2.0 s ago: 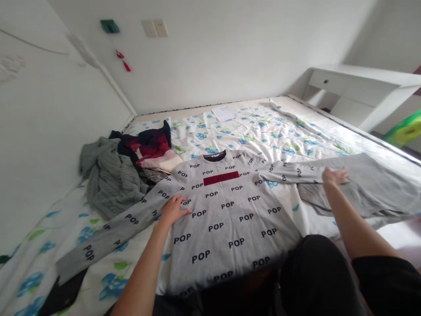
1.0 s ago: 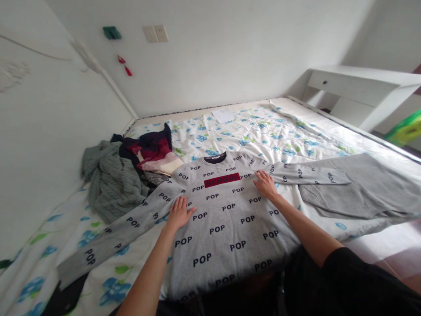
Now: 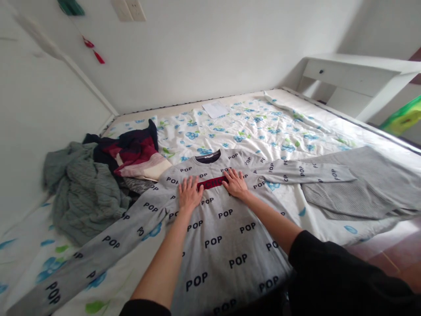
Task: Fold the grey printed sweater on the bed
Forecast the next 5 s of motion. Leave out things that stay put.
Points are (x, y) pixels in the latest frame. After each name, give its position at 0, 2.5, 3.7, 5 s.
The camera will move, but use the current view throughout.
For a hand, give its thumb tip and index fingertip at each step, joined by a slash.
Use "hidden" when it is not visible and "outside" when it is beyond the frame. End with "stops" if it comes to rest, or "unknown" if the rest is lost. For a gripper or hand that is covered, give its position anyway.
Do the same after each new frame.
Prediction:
grey POP-print sweater: (222, 225) (232, 244) (225, 227) (225, 225)
left hand: (202, 186)/(198, 176) (170, 256)/(171, 239) (181, 215)/(179, 200) (186, 226)/(183, 218)
right hand: (223, 181)/(224, 171) (307, 116)/(298, 122) (257, 190)/(254, 181) (269, 181)/(263, 181)

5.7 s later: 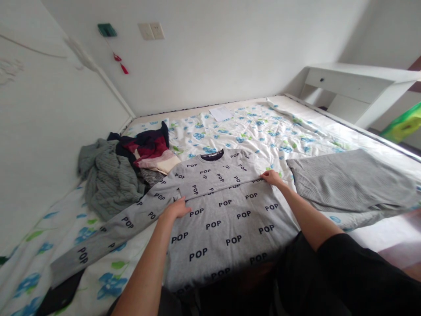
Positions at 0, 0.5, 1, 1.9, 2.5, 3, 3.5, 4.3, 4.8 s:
right hand: (261, 176)/(262, 178) (255, 168)/(256, 169) (245, 156)/(249, 157) unknown

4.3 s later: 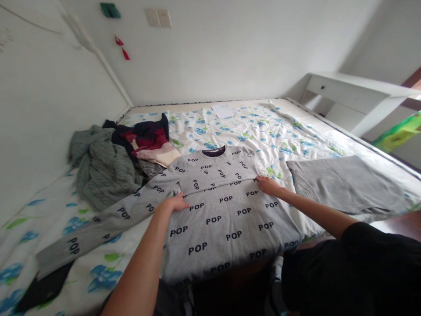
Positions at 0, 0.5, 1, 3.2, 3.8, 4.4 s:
right hand: (260, 185)/(255, 180) (264, 199)/(262, 185) unknown

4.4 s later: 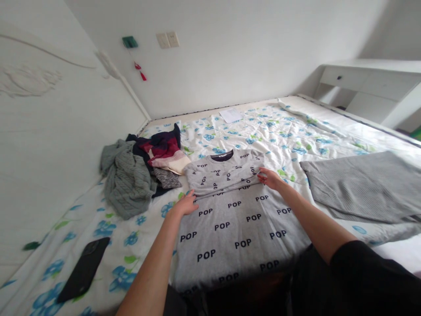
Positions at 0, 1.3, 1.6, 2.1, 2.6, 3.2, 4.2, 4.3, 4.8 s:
left hand: (197, 206)/(197, 199) (196, 208)/(194, 201) (196, 207)/(195, 201) (196, 208)/(195, 201) (195, 208)/(195, 202) (219, 185)/(222, 178) (200, 189)/(192, 181) (200, 189)/(192, 181) (203, 183)/(203, 173)
right hand: (260, 170)/(260, 166) (261, 171)/(260, 172) (263, 169)/(263, 172) (268, 175)/(265, 174) (269, 177)/(265, 176) (251, 182)/(249, 174) (222, 182)/(223, 173) (232, 179)/(234, 170) (249, 173)/(250, 165)

